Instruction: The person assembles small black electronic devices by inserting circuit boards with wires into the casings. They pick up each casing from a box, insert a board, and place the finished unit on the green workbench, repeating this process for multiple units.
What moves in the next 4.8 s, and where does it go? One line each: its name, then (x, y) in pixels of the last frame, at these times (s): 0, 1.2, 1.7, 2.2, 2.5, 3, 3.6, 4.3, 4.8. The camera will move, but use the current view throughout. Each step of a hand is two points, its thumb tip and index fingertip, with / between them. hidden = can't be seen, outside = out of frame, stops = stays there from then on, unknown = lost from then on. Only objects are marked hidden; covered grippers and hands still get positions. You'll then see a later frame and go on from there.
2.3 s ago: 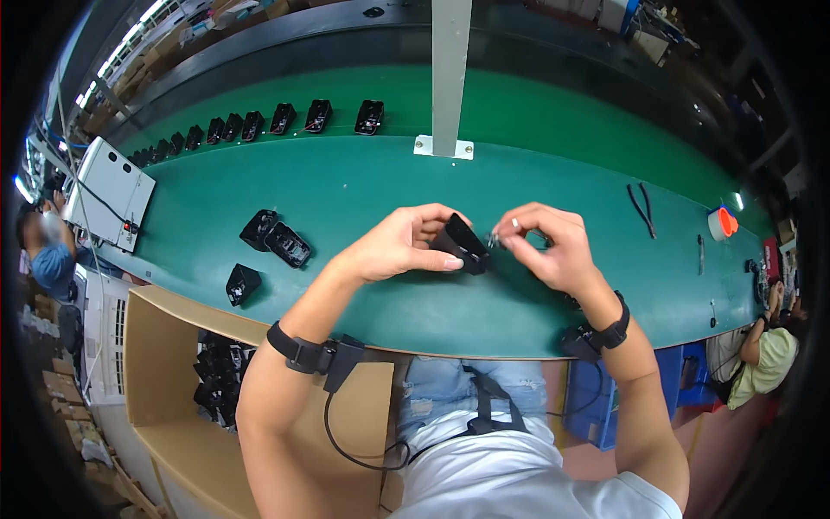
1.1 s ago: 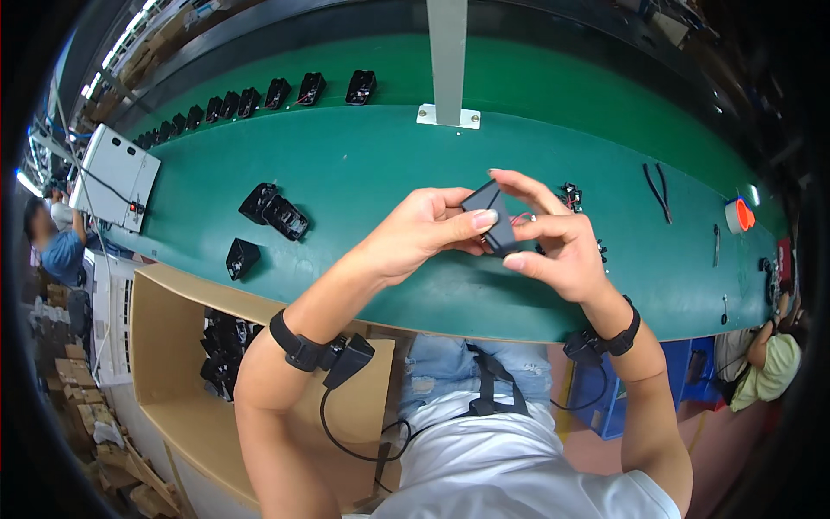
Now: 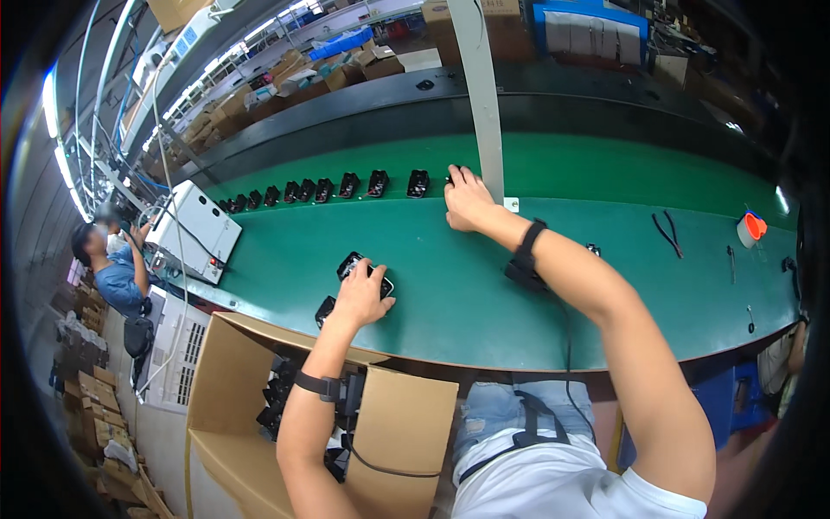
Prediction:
black plastic casing: (453, 180) (420, 184) stops
black plastic casing: (377, 282) (510, 269) (521, 271) (525, 256) (502, 257) (510, 259) (490, 267) (511, 178) (500, 180)
black plastic casing: (350, 266) (350, 266) (350, 266) (350, 266) (350, 266) (350, 266) (350, 266) (368, 283) (492, 260)
small wired circuit board: hidden (546, 241) (541, 249) (527, 270) hidden hidden hidden hidden hidden
left hand: (388, 302)/(381, 269) (514, 295)/(516, 246) (523, 298)/(529, 252) (528, 292)/(518, 234) (505, 288)/(496, 241) (508, 279)/(494, 240) (484, 284)/(462, 240) (376, 298)/(366, 257) (495, 290)/(496, 237)
right hand: (452, 214)/(452, 199) (549, 243)/(546, 235) (546, 252)/(546, 244) (534, 270)/(536, 263) (516, 275)/(520, 270) (515, 284)/(513, 279) (502, 300)/(494, 287) (536, 189)/(529, 171) (561, 261)/(556, 250)

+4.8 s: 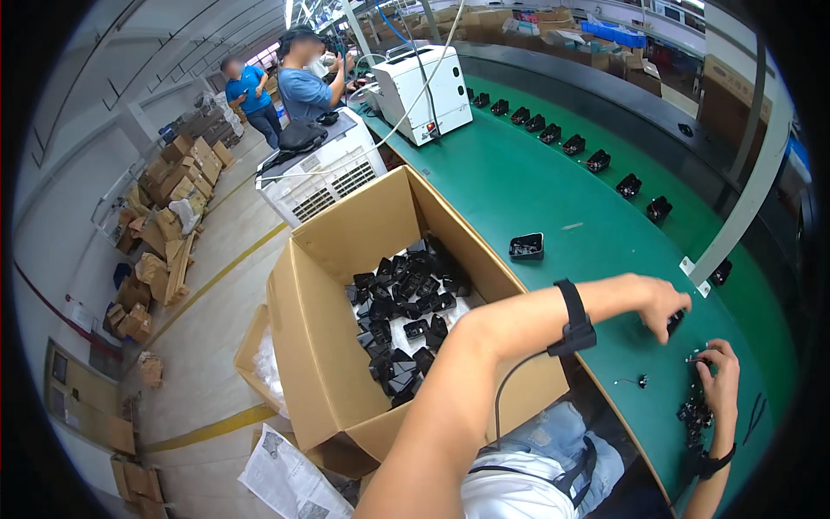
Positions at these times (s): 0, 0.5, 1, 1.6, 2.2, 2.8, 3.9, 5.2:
black plastic casing: (673, 320) (684, 336) (681, 348) (685, 352) (689, 341) (688, 348) (657, 215) (646, 200)
black plastic casing: (527, 247) (527, 247) (527, 247) (527, 247) (527, 247) (527, 247) (527, 247) (663, 325)
small wired circuit board: hidden hidden (697, 342) (703, 348) (697, 353) (686, 360) hidden hidden
small wired circuit board: (642, 380) (642, 380) (642, 380) (642, 380) (642, 380) (642, 380) (642, 380) (661, 371)
left hand: (655, 345)/(683, 306) (672, 367)/(685, 333) (674, 370)/(684, 345) (679, 374)/(690, 353) (677, 349)/(699, 336) (686, 353)/(700, 342) (534, 262)/(525, 213) (642, 345)/(675, 309)
right hand: (703, 367)/(707, 356) (717, 350)/(718, 338) (699, 353)/(704, 345) (704, 355)/(708, 354) (700, 360)/(706, 353) (686, 366)/(693, 360) (652, 229)/(656, 223) (654, 379)/(657, 363)

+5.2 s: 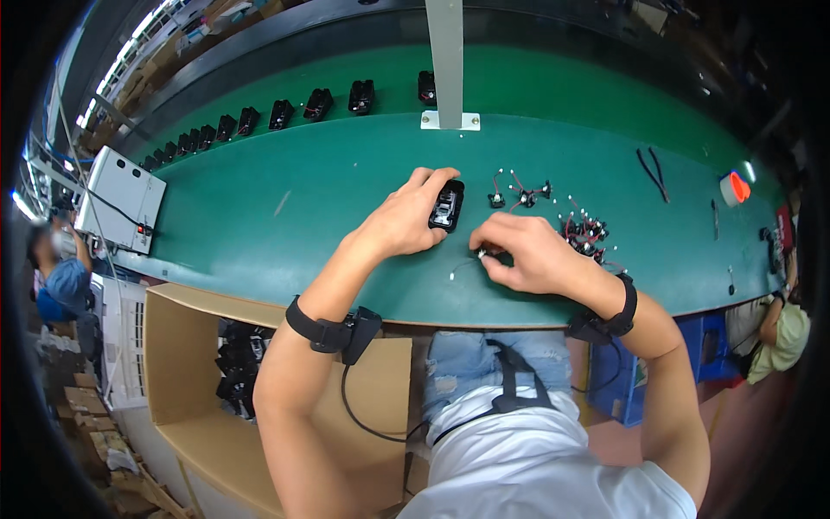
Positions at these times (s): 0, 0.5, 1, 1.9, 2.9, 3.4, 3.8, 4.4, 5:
black plastic casing: (446, 206) (481, 204) (505, 198) (504, 198) (494, 88) (489, 85) (484, 83) (474, 79) (474, 79)
small wired circuit board: (485, 253) (507, 213) (506, 225) hidden hidden hidden hidden hidden hidden
left hand: (447, 237)/(453, 172) (484, 243)/(477, 173) (486, 235)/(497, 167) (490, 180)/(496, 178) (294, 360)/(257, 338) (288, 355)/(256, 334) (273, 352)/(255, 342) (193, 325)/(181, 314) (402, 251)/(420, 199)
right hand: (488, 261)/(476, 246) (514, 224)/(513, 212) (511, 235)/(514, 221) (506, 223)/(503, 211) (507, 89)/(497, 73) (645, 140)/(637, 126) (656, 170)/(650, 161) (633, 195)/(626, 182) (483, 202)/(485, 187)

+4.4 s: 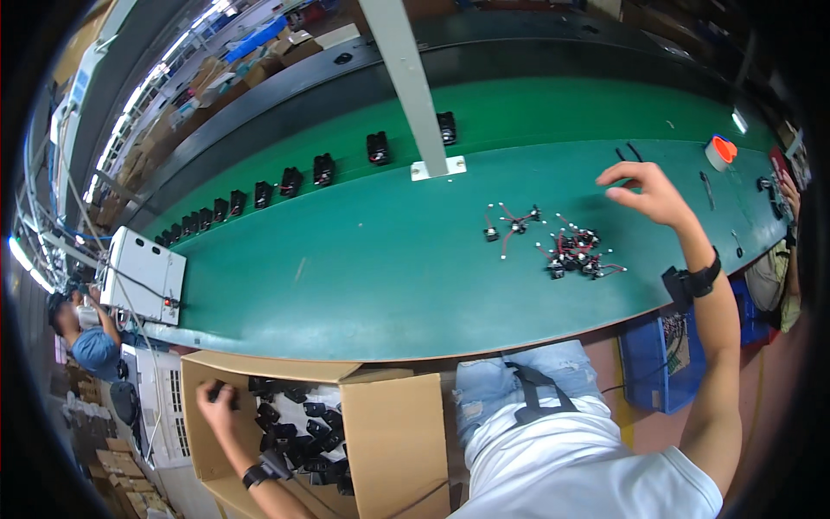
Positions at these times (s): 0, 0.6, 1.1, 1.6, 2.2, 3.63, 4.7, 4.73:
black plastic casing: hidden (407, 272) (468, 270) (467, 258) (479, 262) (484, 285) (435, 201) (433, 179)
small wired circuit board: (492, 234) (480, 225) (572, 163) (496, 241) (506, 251) hidden hidden hidden
left hand: (230, 389)/(216, 381) (411, 296)/(418, 247) (487, 291)/(476, 249) (489, 283)/(472, 221) (487, 293)/(493, 230) (465, 292)/(488, 264) (387, 216)/(381, 209) (386, 226)/(377, 209)
right hand: (612, 195)/(604, 184) (477, 237)/(476, 222) (575, 161)/(562, 142) (506, 243)/(501, 236) (517, 255)/(515, 250) (509, 308)/(497, 281) (447, 227)/(445, 202) (450, 201)/(450, 179)

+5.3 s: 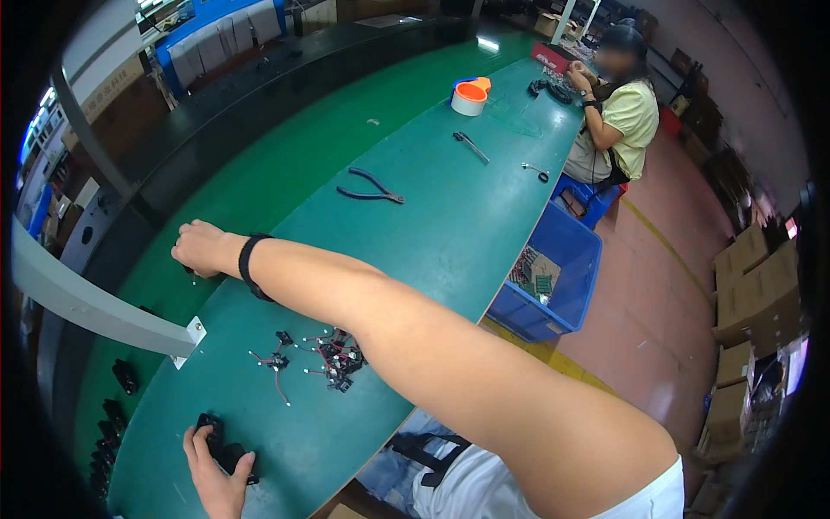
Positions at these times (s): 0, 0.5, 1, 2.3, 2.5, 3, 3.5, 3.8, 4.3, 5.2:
black plastic casing: (239, 463) (240, 462) (271, 447) (234, 459) (234, 461) (235, 478) (166, 292) (199, 267) (148, 358) (148, 358)
black plastic casing: (210, 432) (210, 432) (210, 432) (210, 432) (210, 432) (210, 432) (210, 432) (227, 425) (255, 439) (243, 432)
small wired circuit board: (284, 339) (284, 339) (275, 311) (259, 439) (260, 437) hidden hidden hidden hidden hidden
left hand: (249, 455)/(208, 426) (259, 459)/(218, 433) (303, 450)/(265, 415) (286, 431)/(217, 400) (289, 430)/(214, 399) (294, 432)/(221, 405) (238, 416)/(192, 400) (258, 425)/(229, 401) (282, 432)/(236, 392) (276, 430)/(222, 392)
right hand: (198, 270)/(191, 259) (291, 280)/(275, 268) (289, 316)/(273, 313) (274, 426)/(262, 423) (279, 429)/(259, 425) (285, 441)/(278, 434) (203, 280)/(195, 261) (229, 265)/(218, 249) (327, 356)/(298, 344) (284, 372)/(271, 378)

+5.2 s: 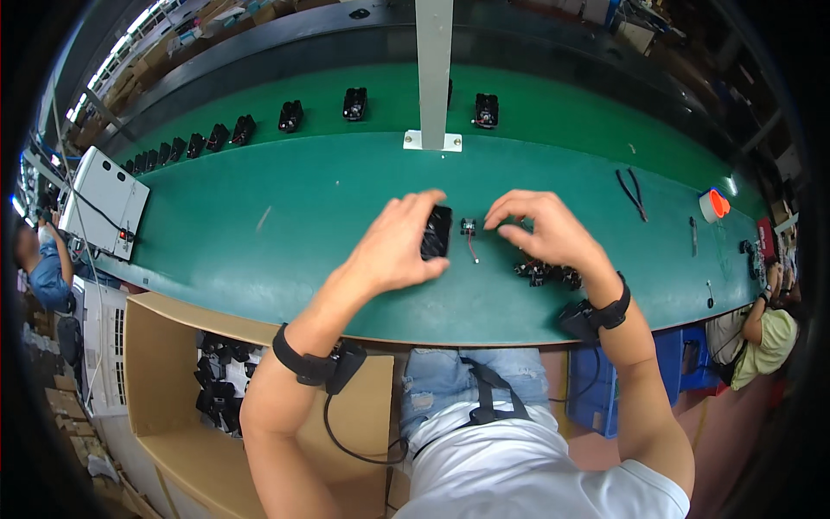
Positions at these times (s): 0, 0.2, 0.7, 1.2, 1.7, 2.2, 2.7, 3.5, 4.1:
black plastic casing: (436, 232) (417, 211) (434, 228) (445, 221) (448, 230) (490, 214) (503, 198) (482, 222) (490, 221)
small wired circuit board: (468, 227) (468, 227) (463, 227) (464, 231) (480, 238) (470, 237) (478, 239) (473, 244) hidden
left hand: (440, 260)/(437, 195) (421, 244)/(408, 176) (438, 260)/(436, 193) (476, 270)/(462, 180) (488, 276)/(476, 179) (478, 284)/(477, 197) (483, 270)/(472, 185) (478, 283)/(476, 186) (472, 274)/(473, 192)
right hand: (507, 231)/(493, 224) (535, 240)/(524, 227) (472, 233)/(463, 223) (478, 235)/(472, 225) (484, 242)/(486, 232) (479, 250)/(481, 243) (481, 248)/(488, 238) (476, 248)/(484, 244) (477, 253)/(475, 245)

